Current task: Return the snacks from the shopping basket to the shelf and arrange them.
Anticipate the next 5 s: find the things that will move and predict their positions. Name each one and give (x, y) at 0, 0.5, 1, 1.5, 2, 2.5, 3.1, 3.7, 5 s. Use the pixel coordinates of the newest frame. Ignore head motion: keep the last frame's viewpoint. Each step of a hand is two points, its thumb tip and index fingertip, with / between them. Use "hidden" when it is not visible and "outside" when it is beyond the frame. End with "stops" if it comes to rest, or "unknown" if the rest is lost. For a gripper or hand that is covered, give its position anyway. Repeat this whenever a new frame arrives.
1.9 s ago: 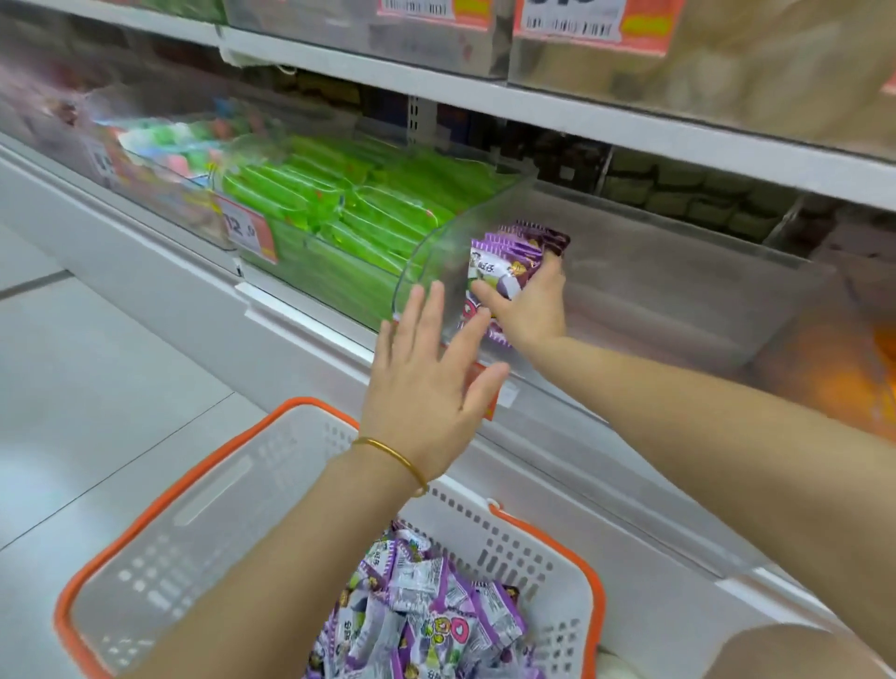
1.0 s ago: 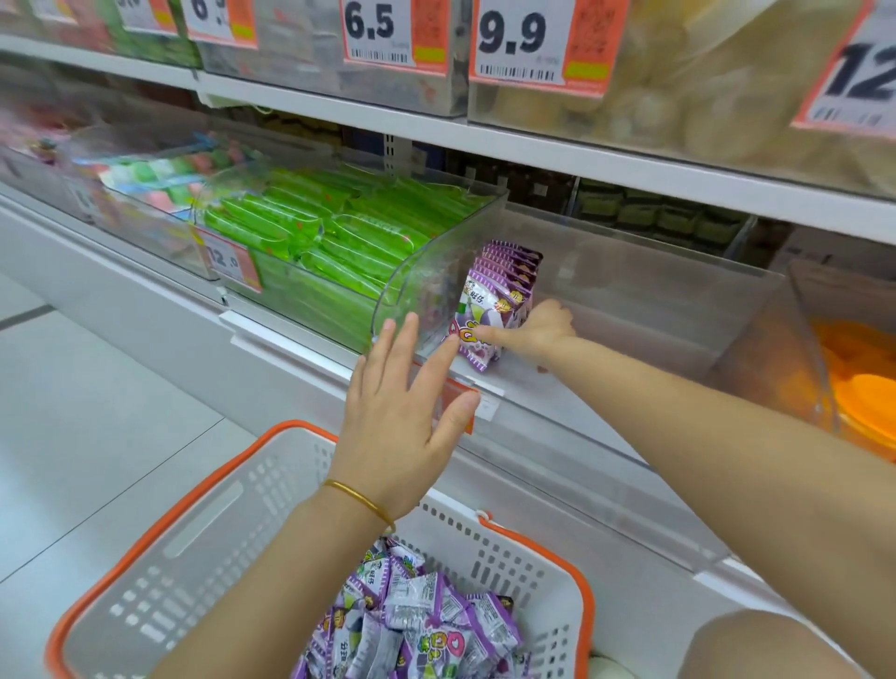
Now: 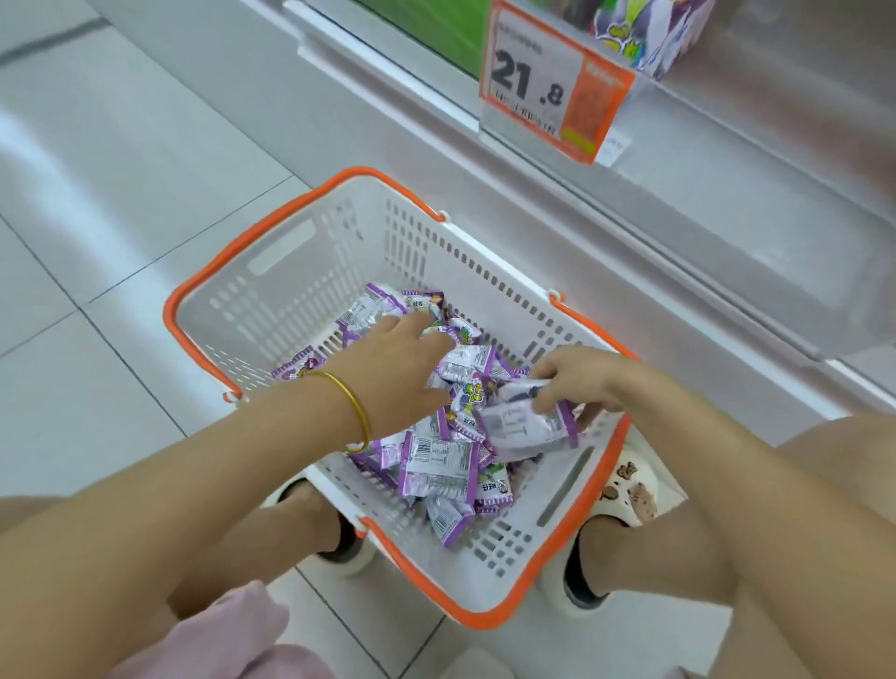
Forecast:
purple QQ candy packet: (526, 427) (515, 342) (546, 285) (542, 286) (543, 272) (533, 279) (484, 298) (396, 316) (399, 268)
purple QQ candy packet: hidden (474, 318) (451, 302) (463, 299) (466, 310) (467, 264) (441, 237) (378, 265) (379, 257)
purple QQ candy packet: (468, 406) (468, 406) (468, 406) (468, 406) (468, 406) (468, 406) (468, 406) (479, 404) (433, 309)
left hand: (446, 384)/(453, 331) (515, 299)/(515, 334) (459, 297)/(465, 293) (482, 302)/(477, 305) (487, 301)/(474, 258) (460, 275)/(467, 263) (482, 248)/(457, 260) (393, 300)/(392, 307) (412, 278)/(378, 285)
right hand: (535, 410)/(529, 398) (516, 358)/(499, 339) (556, 293)/(557, 265) (555, 286)/(564, 273) (562, 261)/(569, 265) (553, 268)/(564, 275) (506, 278)/(520, 283) (476, 409)/(499, 398) (545, 370)/(544, 360)

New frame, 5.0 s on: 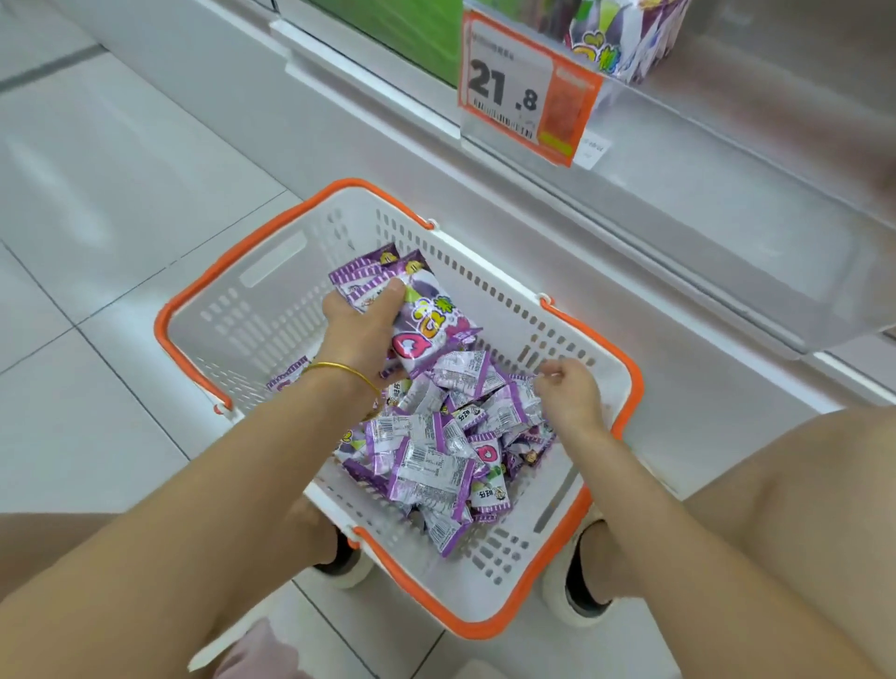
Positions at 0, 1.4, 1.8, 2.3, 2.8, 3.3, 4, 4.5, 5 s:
purple QQ candy packet: (385, 277) (449, 299) (420, 283) (420, 250) hidden hidden hidden hidden hidden
purple QQ candy packet: (420, 316) (438, 352) (441, 339) (423, 285) hidden hidden hidden hidden hidden
purple QQ candy packet: hidden (517, 397) (550, 316) (482, 315) (607, 92) (608, 7) (545, 45) (577, 42) (577, 42)
left hand: (397, 285)/(365, 294) (475, 309)/(432, 301) (437, 269)/(392, 281) (478, 249)/(431, 267) (556, 2)/(545, 56) (569, 31)/outside (547, 48)/outside (483, 257)/(466, 198) (425, 390)/(428, 344)
right hand: (536, 374)/(535, 364) (494, 326)/(508, 333) (580, 286)/(559, 264) (494, 320)/(528, 317) (565, 161)/(528, 65) (570, 26)/outside (525, 62)/(562, 86) (568, 159)/(575, 129) (521, 406)/(553, 390)

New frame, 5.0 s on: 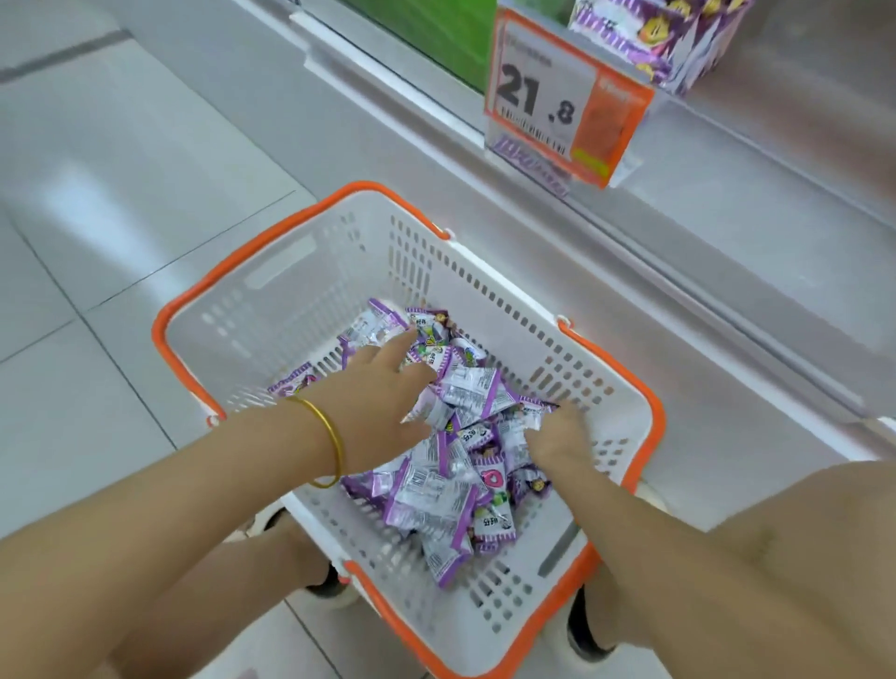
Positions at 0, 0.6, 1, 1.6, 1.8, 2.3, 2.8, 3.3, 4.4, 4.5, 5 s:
purple QQ candy packet: (521, 435) (534, 409) (554, 406) (545, 364) (525, 347) (544, 334) outside outside (584, 18) stops
purple QQ candy packet: hidden (546, 361) (506, 320) (528, 294) (501, 285) hidden hidden hidden hidden hidden hidden
purple QQ candy packet: hidden hidden hidden hidden hidden hidden hidden hidden (593, 465) (593, 465) (520, 430)
left hand: (431, 417)/(437, 366) (468, 381)/(449, 342) (501, 345)/(493, 335) (525, 288)/(507, 278) (522, 290)/(489, 287) (531, 296)/(542, 284) outside outside (549, 12)/outside (500, 123)/(523, 81) (432, 406)/(443, 380)
right hand: (530, 429)/(565, 414) (526, 402)/(552, 371) (552, 376)/(583, 302) (585, 340)/(551, 347) (559, 358)/(540, 353) (558, 309)/(580, 267) outside (625, 87)/(644, 51) outside (763, 117)/(788, 68) (541, 444)/(538, 439)

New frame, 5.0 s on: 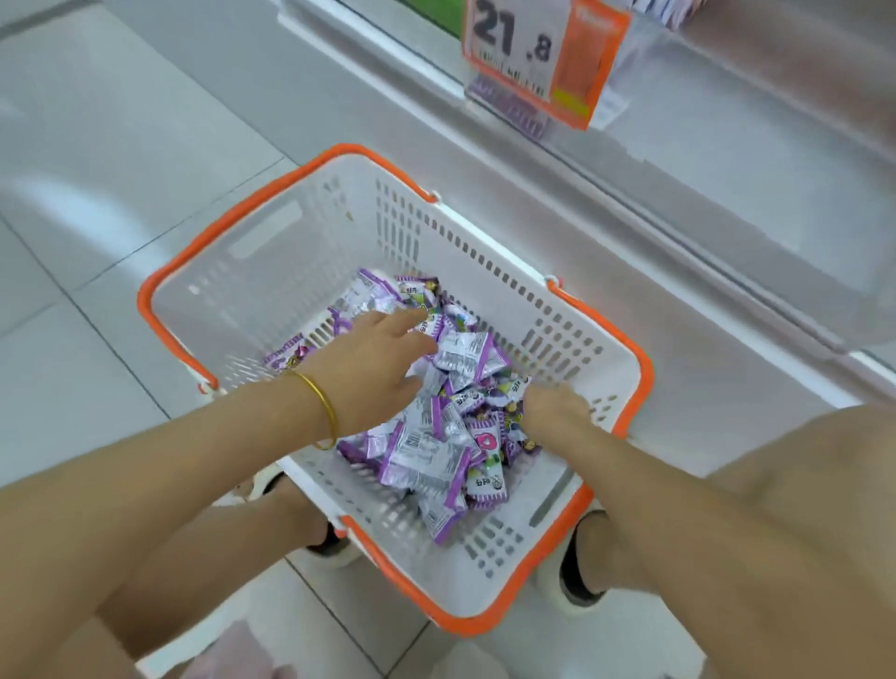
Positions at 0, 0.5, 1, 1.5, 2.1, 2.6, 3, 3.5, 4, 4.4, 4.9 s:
purple QQ candy packet: (512, 395) (518, 390) (429, 352) (438, 318) (443, 283) (421, 192) hidden hidden hidden hidden hidden
purple QQ candy packet: (484, 456) (484, 456) (484, 456) (510, 428) (543, 278) (490, 228) (594, 178) outside outside outside outside
left hand: (420, 367)/(431, 342) (476, 374)/(470, 327) (426, 368)/(390, 359) (437, 302)/(436, 319) (459, 275)/(453, 269) (486, 205)/(472, 223) (553, 137)/(586, 138) outside outside outside outside
right hand: (533, 407)/(530, 403) (526, 384)/(508, 353) (492, 404)/(501, 412) (526, 406)/(527, 404) (569, 312)/(556, 228) (464, 287)/(520, 275) (555, 178)/(576, 122) outside outside outside outside

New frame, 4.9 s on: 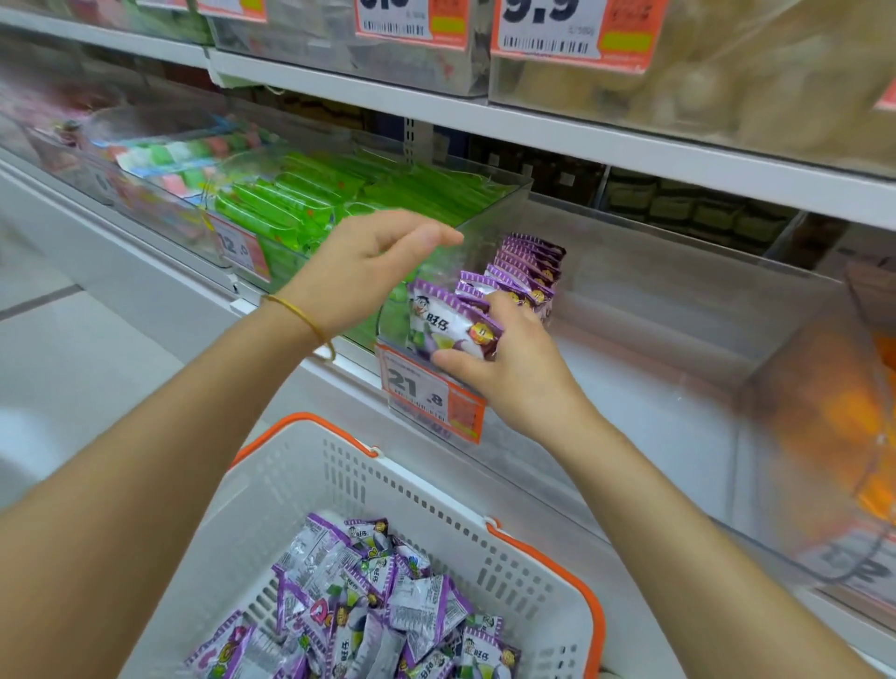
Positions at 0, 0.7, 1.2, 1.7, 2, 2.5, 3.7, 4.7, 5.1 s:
purple QQ candy packet: (452, 333) (452, 341) (454, 342) (465, 354) (468, 350) (437, 352) stops
purple QQ candy packet: (486, 658) (486, 658) (486, 658) (486, 658) (486, 658) (486, 658) (486, 658) outside outside
left hand: (444, 241)/(467, 239) (479, 320)/(489, 277) (474, 327)/(481, 304) (460, 359)/(467, 352) (486, 323)/(485, 306) (469, 325)/(477, 286) (367, 651)/(368, 592) (369, 662)/(374, 604) (392, 653)/(414, 577)
right hand: (432, 344)/(465, 322) (480, 348)/(474, 323) (488, 342)/(493, 342) (501, 323)/(496, 326) (495, 327)/(497, 332) (543, 342)/(538, 322) (465, 606)/(451, 589) outside (457, 653)/(474, 655)

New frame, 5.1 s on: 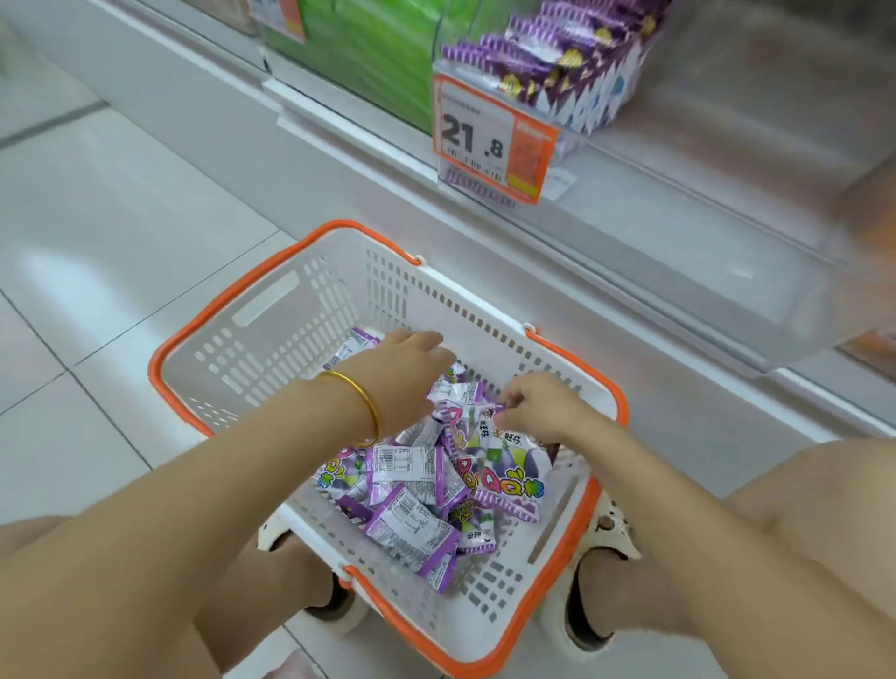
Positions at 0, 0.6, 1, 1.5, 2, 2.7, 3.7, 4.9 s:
purple QQ candy packet: (507, 468) (556, 425) (512, 379) (476, 348) (430, 341) (379, 351) (465, 355) hidden
purple QQ candy packet: (470, 437) (476, 401) (451, 353) hidden hidden hidden hidden hidden
purple QQ candy packet: hidden hidden hidden hidden hidden (451, 390) (556, 402) (543, 284)
left hand: (440, 400)/(460, 349) (516, 407)/(482, 389) (473, 345)/(475, 348) (487, 350)/(494, 339) (439, 344)/(440, 339) (399, 337)/(381, 340) (482, 353)/(478, 303) (523, 264)/(539, 234)
right hand: (494, 417)/(509, 419) (516, 359)/(532, 359) (492, 303)/(502, 298) (515, 301)/(513, 308) (498, 291)/(489, 306) (466, 415)/(460, 391) (509, 306)/(568, 347) (577, 294)/(509, 279)

